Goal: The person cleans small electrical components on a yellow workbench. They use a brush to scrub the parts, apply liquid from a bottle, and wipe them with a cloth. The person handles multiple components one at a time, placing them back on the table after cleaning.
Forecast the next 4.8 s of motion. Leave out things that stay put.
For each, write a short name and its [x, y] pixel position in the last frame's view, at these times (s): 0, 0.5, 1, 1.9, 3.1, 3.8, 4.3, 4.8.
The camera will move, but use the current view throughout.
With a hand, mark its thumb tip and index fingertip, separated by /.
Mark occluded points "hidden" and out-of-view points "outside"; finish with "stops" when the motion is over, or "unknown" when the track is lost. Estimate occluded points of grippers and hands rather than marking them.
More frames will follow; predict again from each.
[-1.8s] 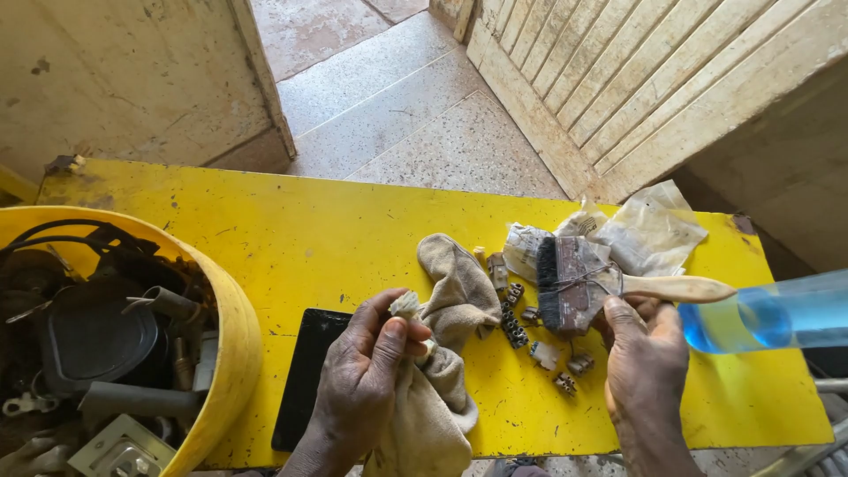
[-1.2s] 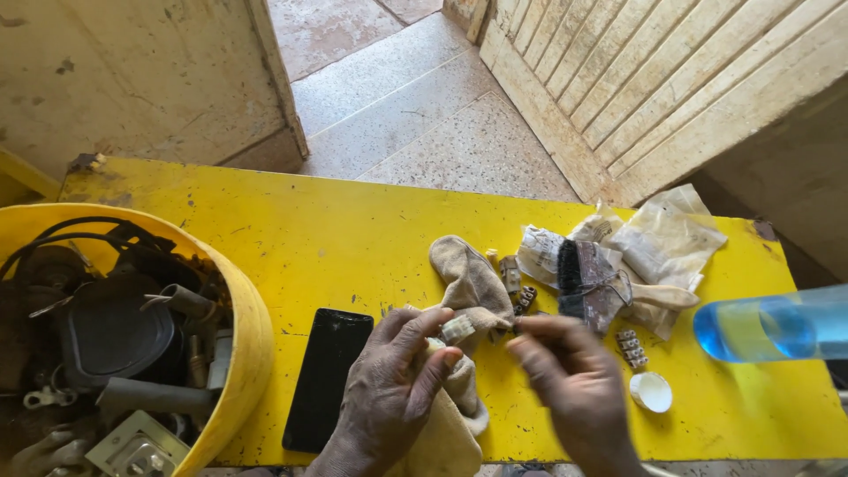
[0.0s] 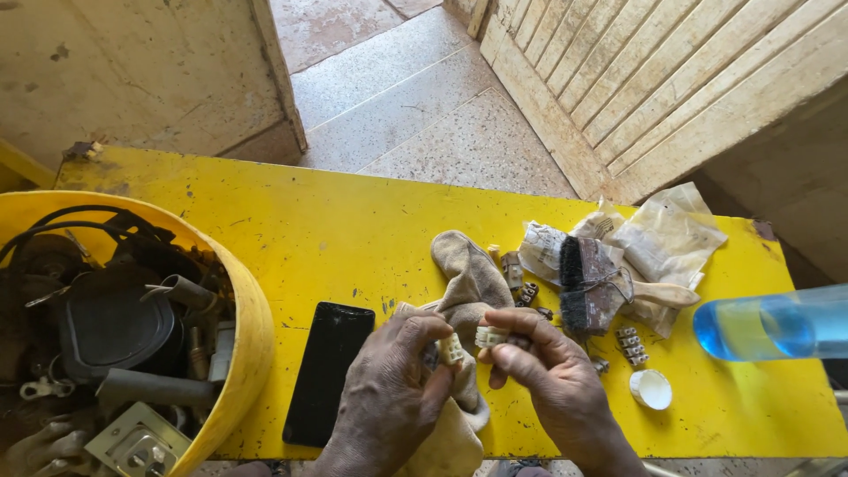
white plastic connector plug: [492, 337] [482, 344] [481, 359] [477, 324] [407, 219] stops
white plastic connector socket: [450, 350] [456, 353] [461, 366] [458, 325] [387, 218] stops
dirty beige connector block: [511, 270] [511, 270] [511, 270] [511, 270] [511, 270] [511, 265] [462, 306] [457, 315]
left hand: [455, 364]/[448, 340] [465, 365]/[461, 337] [477, 377]/[473, 346] [455, 345]/[454, 306] [495, 389]/[503, 371] [451, 315]/[458, 301] [472, 339]/[454, 273] [474, 347]/[467, 284]
right hand: [501, 352]/[490, 318] [500, 352]/[489, 324] [496, 363]/[484, 338] [476, 346]/[478, 305] [626, 284]/[627, 274] [514, 277]/[524, 251] [475, 319]/[485, 311] [644, 279]/[642, 278]

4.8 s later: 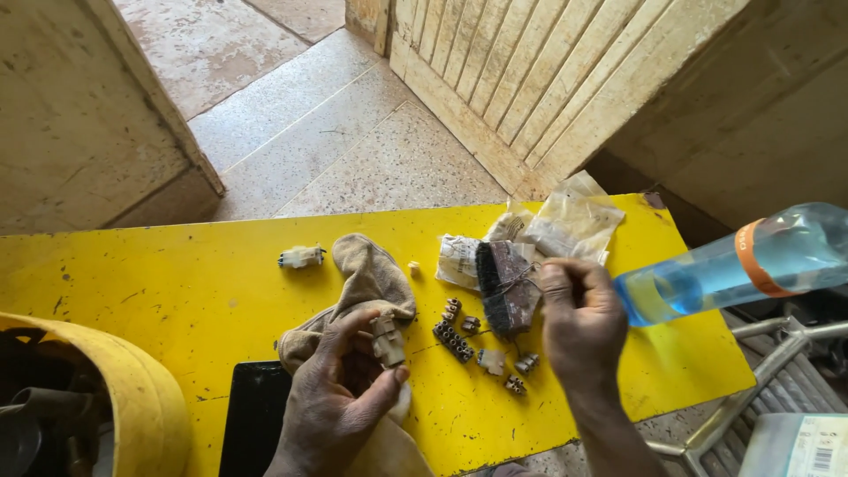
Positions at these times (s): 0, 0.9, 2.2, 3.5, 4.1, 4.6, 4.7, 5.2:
wooden-handled paintbrush: [519, 285] [549, 255] [640, 367] [641, 372] [720, 369] [557, 365] [535, 369] [540, 357]
dirty beige connector block: [387, 341] [389, 333] [414, 347] [414, 346] [423, 345] [449, 376] [445, 372] [438, 368]
left hand: [403, 372]/[386, 310] [394, 366]/[382, 306] [432, 379]/[419, 316] [432, 376]/[417, 316] [440, 375]/[422, 311] [458, 414]/[454, 348] [456, 413]/[449, 339] [442, 405]/[440, 341]
right hand: [549, 271]/[549, 270] [534, 269]/[578, 253] [628, 395]/[654, 379] [632, 396]/[643, 381] [696, 382]/[715, 361] [539, 390]/[552, 339] [512, 397]/[528, 345] [507, 385]/[524, 345]

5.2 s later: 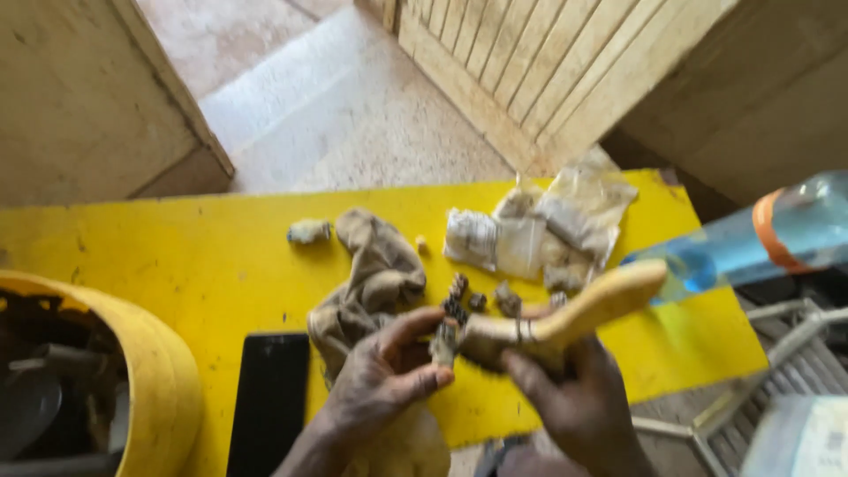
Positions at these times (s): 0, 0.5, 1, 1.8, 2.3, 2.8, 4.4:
wooden-handled paintbrush: [546, 331] [545, 324] [537, 332] [518, 345] [533, 370] [478, 366] [452, 330]
dirty beige connector block: [444, 343] [449, 349] [438, 349] [438, 350] [439, 350] [399, 301] [432, 345]
clear bottle of blue liquid with orange band: [755, 241] [755, 241] [755, 241] [755, 241] [755, 241] [755, 241] [834, 263]
left hand: [448, 377]/[446, 316] [459, 380]/[455, 320] [453, 378]/[448, 314] [453, 376]/[449, 334] [447, 377]/[447, 323] [413, 318]/[402, 277] [461, 386]/[428, 298]
right hand: [512, 359]/[530, 320] [511, 343]/[535, 310] [504, 357]/[523, 318] [483, 368]/[503, 332] [498, 373]/[508, 341] [457, 389]/[471, 342] [738, 276]/[843, 235]

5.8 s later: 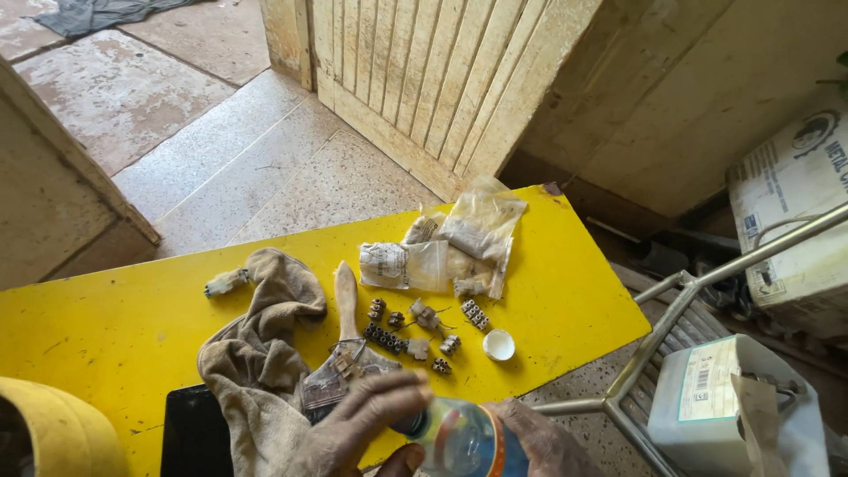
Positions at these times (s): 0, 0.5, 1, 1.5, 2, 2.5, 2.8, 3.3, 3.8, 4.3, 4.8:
clear bottle of blue liquid with orange band: [470, 441] [489, 434] [507, 427] [586, 382] [593, 379] [580, 386] [576, 387] [577, 386] [575, 386] [578, 375] [468, 425]
blue bottle cap: [408, 420] [416, 419] [398, 388] [392, 377] [390, 372] [387, 373] [388, 372] [388, 374] [387, 373] [390, 368] [398, 387]
left hand: [412, 436]/[426, 397] [432, 423]/[411, 396] [412, 404]/[414, 373] [399, 385]/[402, 367] [399, 384]/[398, 360] [397, 381]/[396, 358] [397, 380]/[396, 359] [396, 380]/[397, 358] [396, 381]/[397, 360] [398, 384]/[399, 352] [405, 394]/[404, 385]

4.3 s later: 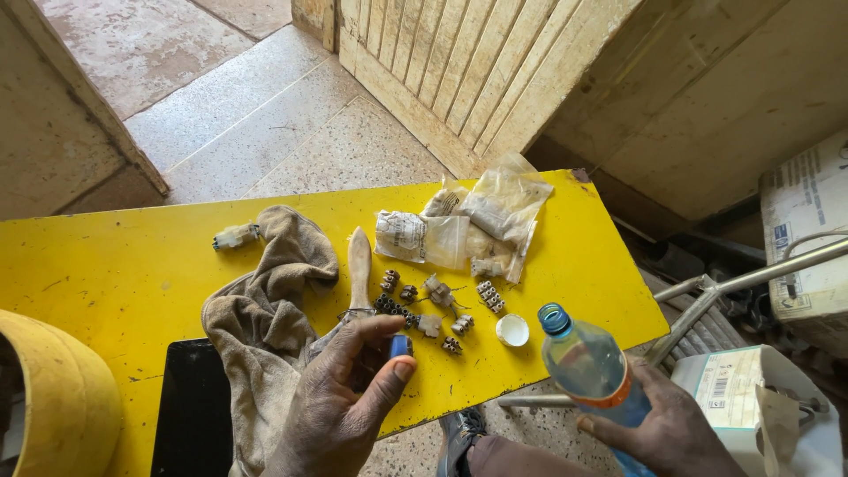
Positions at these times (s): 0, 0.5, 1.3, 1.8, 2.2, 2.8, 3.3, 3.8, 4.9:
clear bottle of blue liquid with orange band: [594, 371] [478, 411] [467, 408] [464, 414] [472, 404] [470, 398] [471, 403] [466, 398] [463, 406]
blue bottle cap: [400, 346] [407, 366] [403, 369] [402, 392] [410, 367] [400, 357] [396, 373] [394, 365] [388, 383]
left hand: [409, 362]/[410, 330] [415, 374]/[413, 364] [405, 374]/[411, 343] [407, 359]/[377, 398] [402, 382]/[420, 361] [412, 362]/[383, 386] [415, 389]/[399, 357] [379, 380]/[418, 338] [402, 379]/[402, 370]
right hand: [575, 417]/[597, 364] [467, 462]/[479, 384] [471, 461]/[481, 378] [469, 464]/[481, 376] [469, 450]/[476, 374] [457, 437]/[474, 367] [472, 426]/[472, 369] [463, 448]/[481, 367] [459, 451]/[479, 365]

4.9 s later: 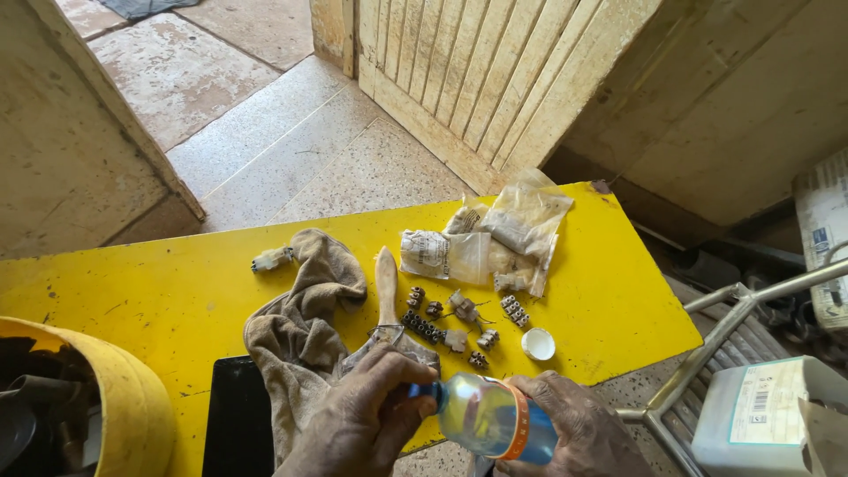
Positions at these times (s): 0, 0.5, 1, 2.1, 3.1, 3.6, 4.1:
wooden-handled paintbrush: [387, 326] [387, 326] [387, 326] [387, 326] [377, 333] [595, 334] [586, 335]
dirty beige connector block: hidden hidden hidden [354, 336] [331, 327] [346, 325] [363, 332]
clear bottle of blue liquid with orange band: [493, 419] [508, 426] [554, 383] [681, 249] stops
blue bottle cap: [423, 395] [439, 410] [491, 342] [797, 195] stops
left hand: [434, 392]/[433, 382] [466, 415]/[457, 387] [409, 384]/[420, 329] [375, 358]/[359, 307] [348, 351]/[326, 301] [365, 345]/[343, 305] [385, 351]/[355, 312]
right hand: [491, 463]/[508, 378] [508, 472]/[506, 384] [543, 435]/[557, 368] [477, 344]/[488, 326] [370, 384]/[416, 315] [575, 348]/[609, 323] [579, 352]/[595, 324]

